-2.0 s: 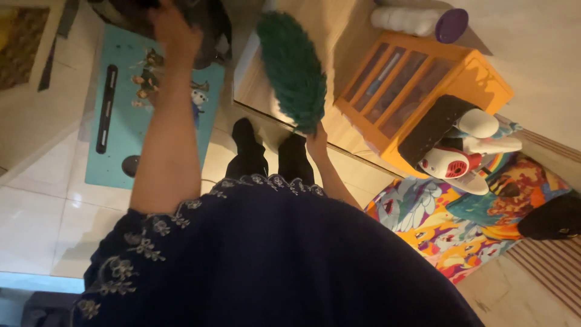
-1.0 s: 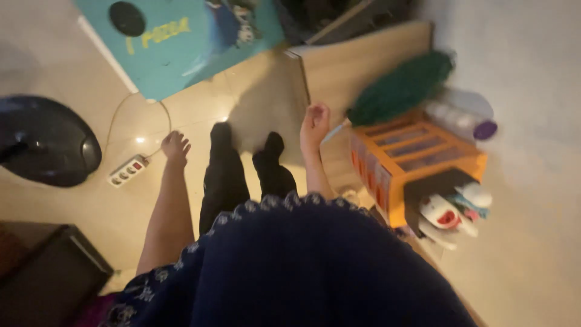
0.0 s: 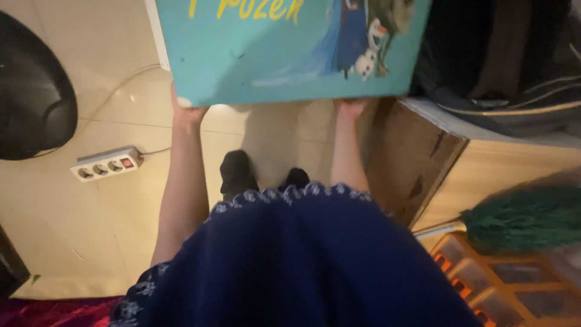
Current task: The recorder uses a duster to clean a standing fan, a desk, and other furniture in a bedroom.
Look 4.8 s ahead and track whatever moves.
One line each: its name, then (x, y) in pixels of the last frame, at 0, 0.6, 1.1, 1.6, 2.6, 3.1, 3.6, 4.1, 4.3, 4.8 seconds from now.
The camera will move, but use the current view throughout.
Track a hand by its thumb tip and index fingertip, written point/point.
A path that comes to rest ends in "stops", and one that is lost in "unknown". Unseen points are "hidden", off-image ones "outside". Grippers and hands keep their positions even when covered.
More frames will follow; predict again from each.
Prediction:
green feather duster: (522, 221) (522, 221) (522, 221) (522, 221) (167, 83) (132, 42) (250, 42) (209, 73) (226, 71) (246, 58)
turquoise Frozen folding lap desk: (290, 44) (288, 45) (290, 63) (275, 61) (237, 59) stops
left hand: (184, 66)/(197, 52) (132, 83)/(148, 66) (139, 92)/(155, 75) (148, 118)/(177, 93) (139, 84)/(128, 69) (142, 81)/(133, 75) (139, 87)/(131, 81) (121, 83)/(122, 87) (104, 105)/(128, 99) (65, 82)/(55, 87)
right hand: (379, 86)/(368, 69) (373, 67)/(363, 55) (351, 83)/(349, 75) (389, 137)/(400, 133) (258, 139)/(247, 127) (248, 88)/(224, 70) (281, 95)/(273, 69) (278, 141)/(276, 133) (266, 137)/(259, 125) (266, 120)/(255, 93)

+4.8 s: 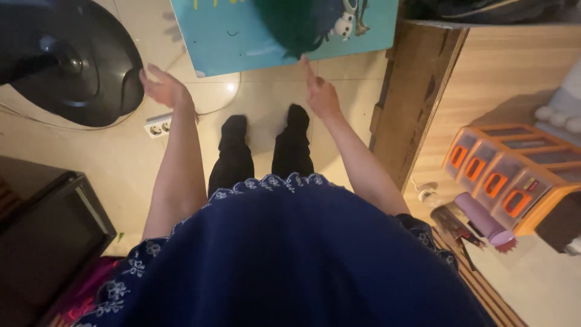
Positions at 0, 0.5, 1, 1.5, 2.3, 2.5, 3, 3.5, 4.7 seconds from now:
green feather duster: (295, 25) (524, 33) (495, 110) (494, 115) stops
turquoise Frozen folding lap desk: (277, 32) (277, 32) (277, 32) outside (301, 45) (311, 76) (294, 106) (228, 207) outside
left hand: (150, 63)/(142, 68) (218, 56)/(187, 41) (209, 44)/(179, 34) (219, 38)/(206, 33) (199, 77)/(201, 78) (195, 102)/(199, 100) (152, 122)/(168, 106) (162, 135)/(185, 132) (316, 268)/(332, 282)
right hand: (314, 86)/(303, 59) (438, 84)/(464, 71) (427, 115)/(454, 126) (397, 15)/(399, 14) (394, 87)/(386, 87) (393, 102)/(385, 98) (390, 137)/(377, 125) (275, 269)/(297, 249) (266, 323)/(285, 314)

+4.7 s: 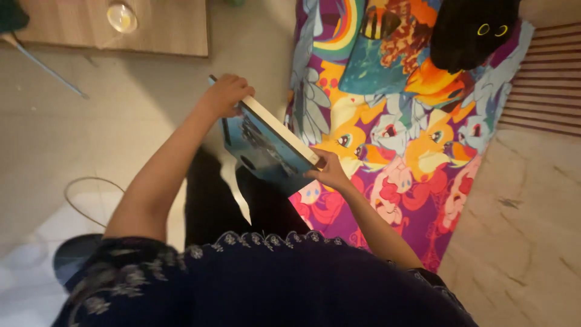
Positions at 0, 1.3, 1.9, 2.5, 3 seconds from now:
turquoise Frozen folding lap desk: (265, 145) (264, 60) (258, 23) (260, 10) (248, 16)
left hand: (240, 113)/(252, 95) (229, 67)/(230, 40) (228, 8)/outside (221, 3)/outside (223, 46)/(219, 23)
right hand: (306, 175)/(303, 151) (309, 70)/(303, 47) (309, 21)/outside outside (290, 30)/(290, 10)

